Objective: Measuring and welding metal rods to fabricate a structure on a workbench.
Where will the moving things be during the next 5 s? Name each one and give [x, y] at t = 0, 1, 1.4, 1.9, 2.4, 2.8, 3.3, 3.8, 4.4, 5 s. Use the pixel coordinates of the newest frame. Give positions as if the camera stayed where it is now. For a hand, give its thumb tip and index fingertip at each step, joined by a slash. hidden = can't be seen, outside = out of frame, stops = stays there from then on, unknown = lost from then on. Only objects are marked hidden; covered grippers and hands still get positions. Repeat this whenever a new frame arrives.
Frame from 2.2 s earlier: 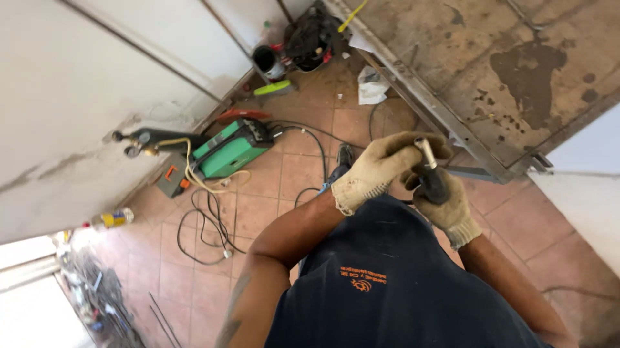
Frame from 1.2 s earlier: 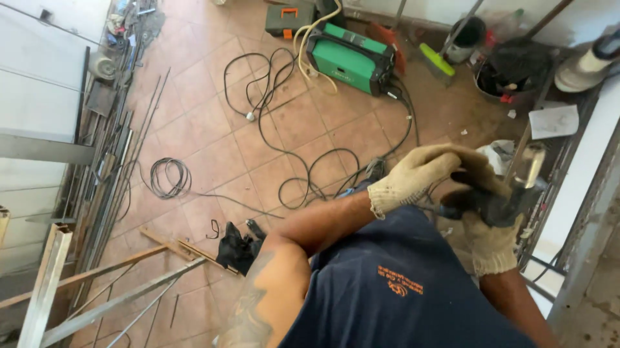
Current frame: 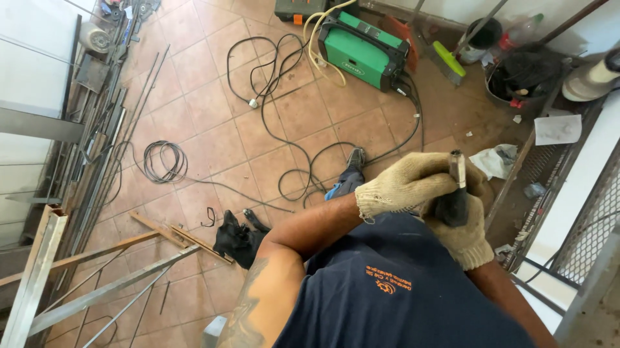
black MIG welding torch: [453, 203] [469, 200] [466, 194] [467, 193] [480, 197] [520, 215] [521, 323] [526, 282] [522, 270] [531, 271]
left hand: [469, 182]/[478, 180] [462, 157]/[480, 149] [463, 142]/[478, 131] [470, 141]/[487, 132] [508, 156]/[528, 150] [595, 179]/[601, 181] outside outside outside outside
right hand: [439, 201]/[446, 205] [424, 205]/[447, 185] [425, 200]/[450, 183] [430, 198]/[453, 185] [442, 199]/[463, 186] [484, 211]/[524, 201] [497, 313]/[522, 324] [522, 279]/[525, 286] [521, 266]/[518, 274] [531, 268]/[524, 276]

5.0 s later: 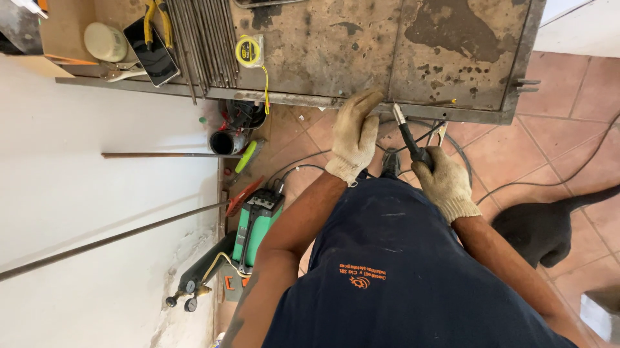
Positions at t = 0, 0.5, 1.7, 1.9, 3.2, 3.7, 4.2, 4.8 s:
black MIG welding torch: [418, 154] [416, 153] [419, 153] [429, 161] [489, 155] [550, 150] [584, 124] [592, 61]
left hand: [373, 117]/[379, 94] [369, 111]/[378, 87] [434, 113]/[431, 91] [388, 149]/[386, 133] [340, 153]/[390, 118] [394, 185]/[415, 161] [423, 189]/[434, 174] [439, 155]/[447, 138]
right hand: [414, 161]/[425, 152] [414, 161]/[423, 153] [414, 161]/[424, 149] [427, 173]/[434, 153] [434, 167]/[453, 133] [485, 160]/[507, 129] [545, 122]/[548, 104] [590, 56]/[578, 56]

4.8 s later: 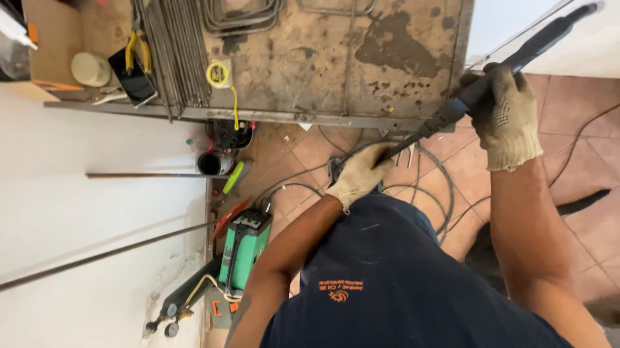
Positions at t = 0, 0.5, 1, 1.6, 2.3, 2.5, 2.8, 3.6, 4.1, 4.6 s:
black MIG welding torch: [502, 71] [517, 47] [429, 155] [417, 174] [392, 151] [320, 185] [234, 204] [114, 135] [112, 141] [200, 153]
yellow-handled pliers: [138, 44] [138, 44] [138, 44] [138, 44] hidden hidden hidden [155, 63] [158, 9] [284, 100]
left hand: [390, 160]/[398, 145] [390, 155]/[393, 143] [438, 175]/[434, 141] [436, 188]/[419, 182] [394, 182]/[374, 136] [342, 198]/[327, 166] [255, 212]/[252, 198] [130, 144]/[136, 134] [130, 149]/[128, 116] [211, 168]/[219, 157]
right hand: [496, 66]/[490, 67] [512, 40]/[512, 47] [412, 161]/[425, 145] [407, 181]/[417, 172] [382, 176]/[375, 138] [361, 180]/[354, 139] [296, 94]/[284, 79] [101, 51]/[122, 36] outside/[119, 8] [258, 90]/[241, 64]

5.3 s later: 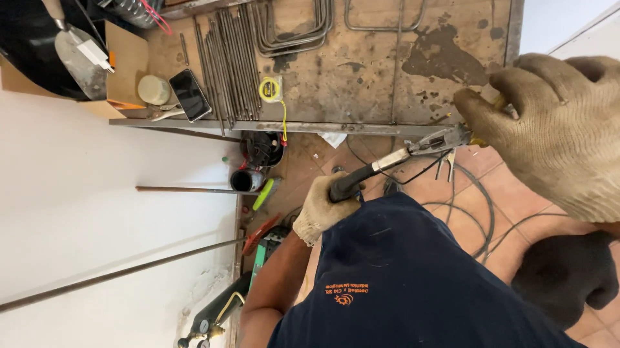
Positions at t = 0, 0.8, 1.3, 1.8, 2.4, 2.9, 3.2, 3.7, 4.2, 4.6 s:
black MIG welding torch: [345, 187] [356, 198] [361, 202] [345, 181] [384, 181] [369, 188] [373, 185] [384, 183] [392, 188] [391, 198]
yellow-handled pliers: [471, 132] [498, 125] [541, 109] [503, 125] [468, 141] [546, 144] [466, 157] [457, 144] [464, 161] [520, 87]
left hand: [353, 203]/[364, 188] [363, 211]/[372, 191] [377, 217]/[375, 198] [372, 193]/[367, 170] [406, 189]/[402, 162] [392, 190]/[397, 175] [393, 190]/[398, 170] [405, 190]/[403, 163] [409, 195]/[406, 171] [402, 207]/[404, 186]
right hand: [491, 91]/[464, 94] [512, 73]/[536, 100] [556, 55]/[592, 100] unknown

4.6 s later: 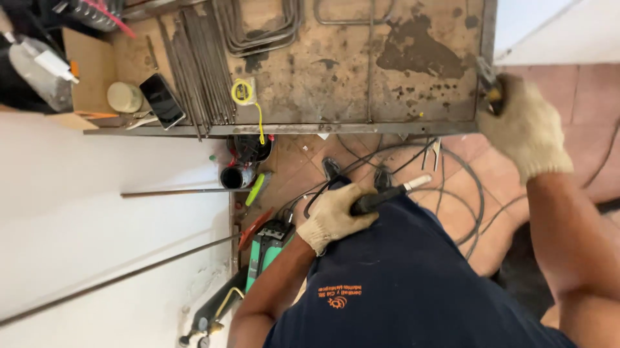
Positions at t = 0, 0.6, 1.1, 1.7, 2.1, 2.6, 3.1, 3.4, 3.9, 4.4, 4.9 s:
black MIG welding torch: [368, 202] [364, 204] [439, 175] [507, 57] [512, 57] stops
yellow-handled pliers: [492, 88] [464, 15] [461, 20] [461, 20] [461, 20] [461, 20] [461, 20] hidden hidden hidden hidden
U-shaped bent metal rod: [354, 22] [354, 22] [354, 22] [354, 22] [354, 22] [348, 26] [359, 23] [371, 2] outside stops
left hand: [374, 216]/[376, 194] [372, 221]/[372, 196] [422, 212]/[435, 159] [403, 162]/[409, 148] [356, 161]/[361, 161] [304, 23]/[305, 14] outside outside outside outside outside
right hand: [486, 111]/[490, 84] [456, 70]/[466, 51] [416, 187]/[422, 171] [504, 45]/[510, 57] [531, 65]/[531, 60] [413, 35]/[412, 39] outside outside outside outside outside

